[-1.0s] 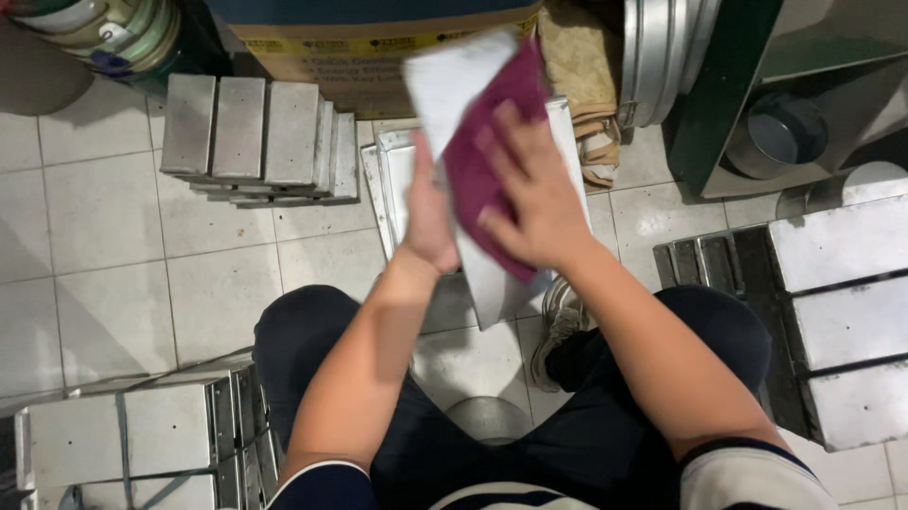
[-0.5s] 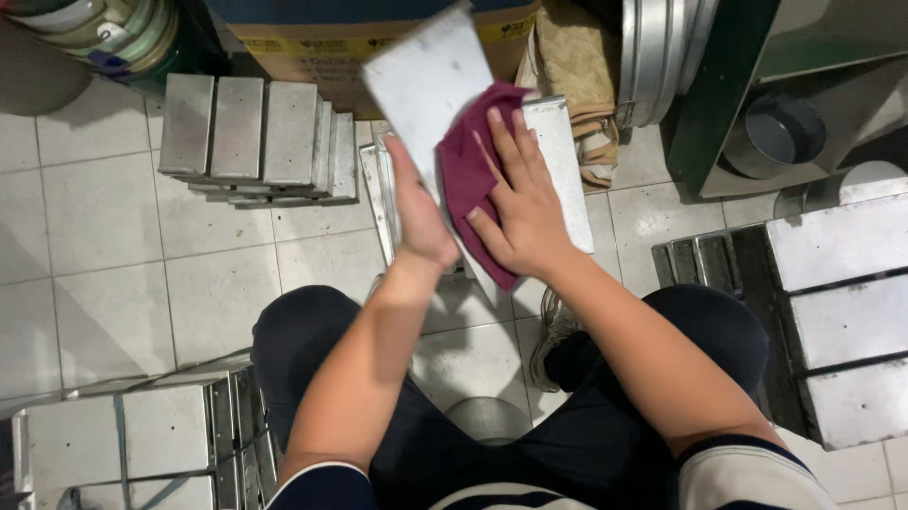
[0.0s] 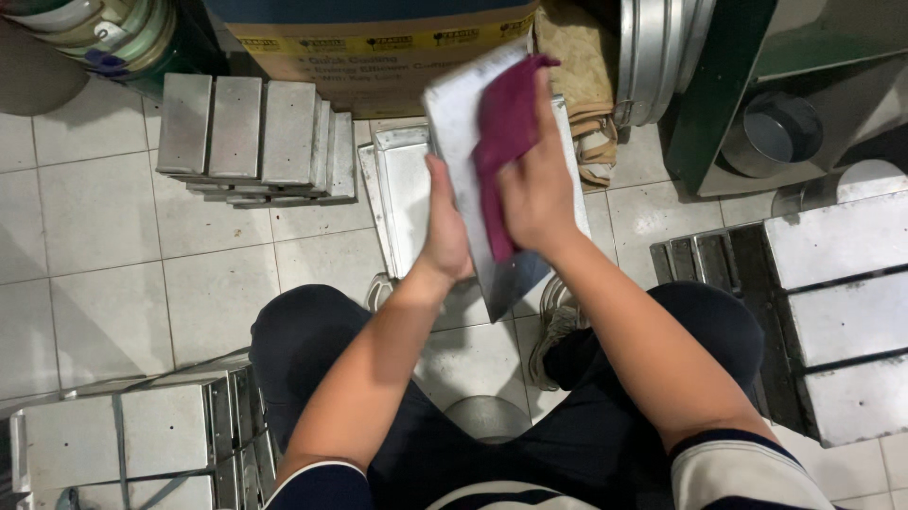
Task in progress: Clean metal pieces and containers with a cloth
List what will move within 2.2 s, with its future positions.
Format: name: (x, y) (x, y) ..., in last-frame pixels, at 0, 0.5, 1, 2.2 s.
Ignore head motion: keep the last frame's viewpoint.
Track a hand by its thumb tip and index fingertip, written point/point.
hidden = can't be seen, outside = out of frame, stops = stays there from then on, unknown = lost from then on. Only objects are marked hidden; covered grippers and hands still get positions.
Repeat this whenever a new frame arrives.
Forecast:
rectangular metal lid: (494, 170) (499, 202) (522, 242) (511, 191)
maroon cloth: (508, 135) (538, 162) (574, 100) (606, 66)
left hand: (419, 160)/(493, 125) (447, 150)/(451, 142) (523, 197)/(502, 150) (493, 171)/(503, 141)
right hand: (492, 184)/(514, 108) (537, 133)/(523, 142) (593, 134)/(565, 127) (625, 87)/(622, 77)

